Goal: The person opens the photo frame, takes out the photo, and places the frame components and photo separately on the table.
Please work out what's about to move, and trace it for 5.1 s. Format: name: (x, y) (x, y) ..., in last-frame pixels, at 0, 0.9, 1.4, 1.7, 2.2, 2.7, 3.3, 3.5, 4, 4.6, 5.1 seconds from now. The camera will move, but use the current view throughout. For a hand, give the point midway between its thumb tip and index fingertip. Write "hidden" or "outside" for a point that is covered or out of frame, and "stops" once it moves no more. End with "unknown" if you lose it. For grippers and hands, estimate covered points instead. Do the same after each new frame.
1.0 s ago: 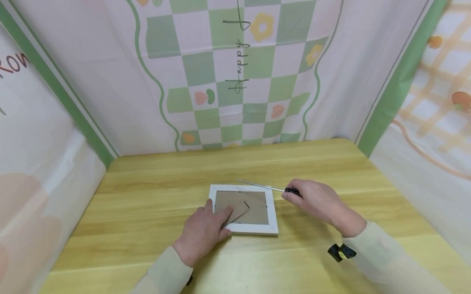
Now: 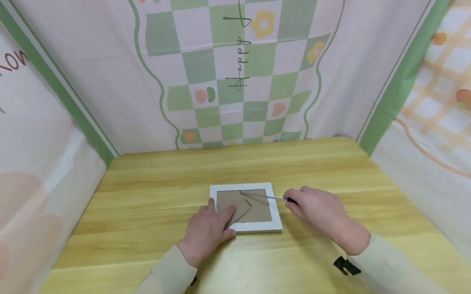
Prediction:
screwdriver with black and yellow handle: (282, 199) (280, 201) (281, 201) (279, 191) (281, 191) (280, 195) (281, 191) (281, 188) (280, 185) (280, 190) (279, 184)
right hand: (295, 202) (298, 207) (298, 207) (293, 197) (296, 193) (294, 197) (296, 194) (296, 190) (296, 186) (295, 192) (294, 186)

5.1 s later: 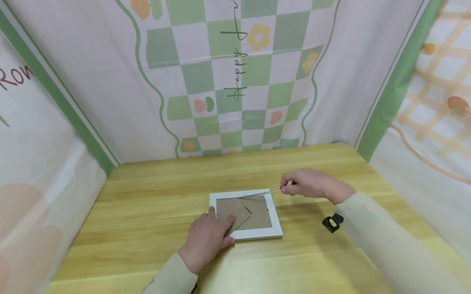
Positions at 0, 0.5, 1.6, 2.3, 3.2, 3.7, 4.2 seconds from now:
screwdriver with black and yellow handle: (277, 190) (276, 187) (276, 189) (282, 189) (310, 195) (311, 199) (313, 201)
left hand: (244, 229) (244, 229) (244, 227) (244, 228) (245, 229) (244, 228) (237, 209)
right hand: (292, 192) (292, 186) (291, 190) (301, 191) (329, 200) (327, 204) (299, 210)

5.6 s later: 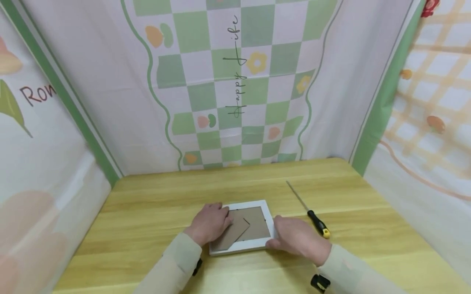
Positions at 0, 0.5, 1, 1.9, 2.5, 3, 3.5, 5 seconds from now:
white photo frame: (241, 226) (242, 228) (241, 230) (241, 229) (241, 227) (242, 225) (244, 223) (244, 216)
left hand: (240, 214) (235, 219) (231, 226) (231, 233) (234, 240) (237, 245) (240, 247) (251, 233)
right hand: (282, 240) (282, 234) (280, 229) (276, 219) (273, 214) (272, 209) (269, 211) (264, 217)

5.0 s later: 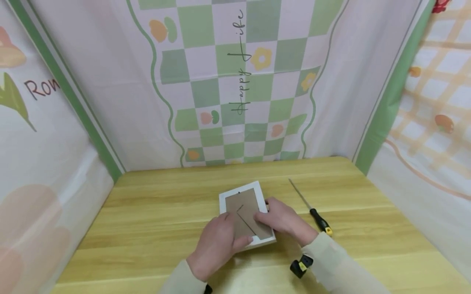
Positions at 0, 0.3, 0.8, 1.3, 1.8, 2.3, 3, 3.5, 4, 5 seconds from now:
white photo frame: (246, 214) (243, 213) (240, 210) (234, 207) (230, 206) (223, 207) (216, 213) (217, 216) (220, 217) (233, 221)
brown backing board with stand: (244, 213) (242, 206) (237, 201) (230, 199) (230, 191) hidden hidden hidden hidden hidden
photo print of a potted plant: hidden hidden hidden hidden hidden hidden hidden (218, 216) (220, 216) (232, 220)
left hand: (253, 231) (264, 227) (267, 223) (257, 225) (243, 207) (234, 204) (222, 205) (221, 209) (218, 205) (222, 222)
right hand: (266, 215) (263, 212) (255, 210) (248, 208) (242, 204) (242, 210) (228, 233) (231, 236) (242, 234) (261, 233)

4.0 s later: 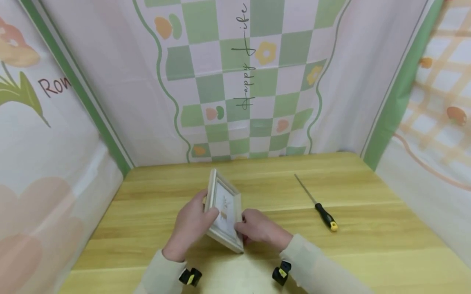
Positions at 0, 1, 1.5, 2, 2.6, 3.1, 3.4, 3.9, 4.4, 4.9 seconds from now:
white photo frame: (224, 211) (237, 215) (238, 216) (238, 216) (238, 217) (237, 216) (237, 214) (233, 210) (208, 204) (174, 204)
photo print of a potted plant: (224, 210) (237, 214) stops
left hand: (222, 199) (227, 216) (227, 219) (230, 221) (230, 223) (229, 220) (229, 219) (222, 215) (197, 210) (163, 211)
right hand: (246, 228) (265, 227) (266, 225) (266, 224) (266, 225) (266, 224) (265, 221) (260, 218) (255, 205) (260, 210)

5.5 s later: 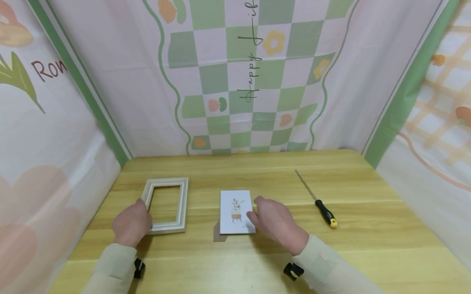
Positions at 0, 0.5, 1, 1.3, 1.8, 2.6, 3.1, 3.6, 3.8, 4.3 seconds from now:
brown backing board with stand: (219, 233) (219, 233) (219, 233) (219, 233) (219, 233) (240, 234) (243, 233) (248, 232) stops
left hand: (151, 212) (150, 214) (149, 215) (156, 208) (208, 203) (240, 231) (239, 227) (243, 226) stops

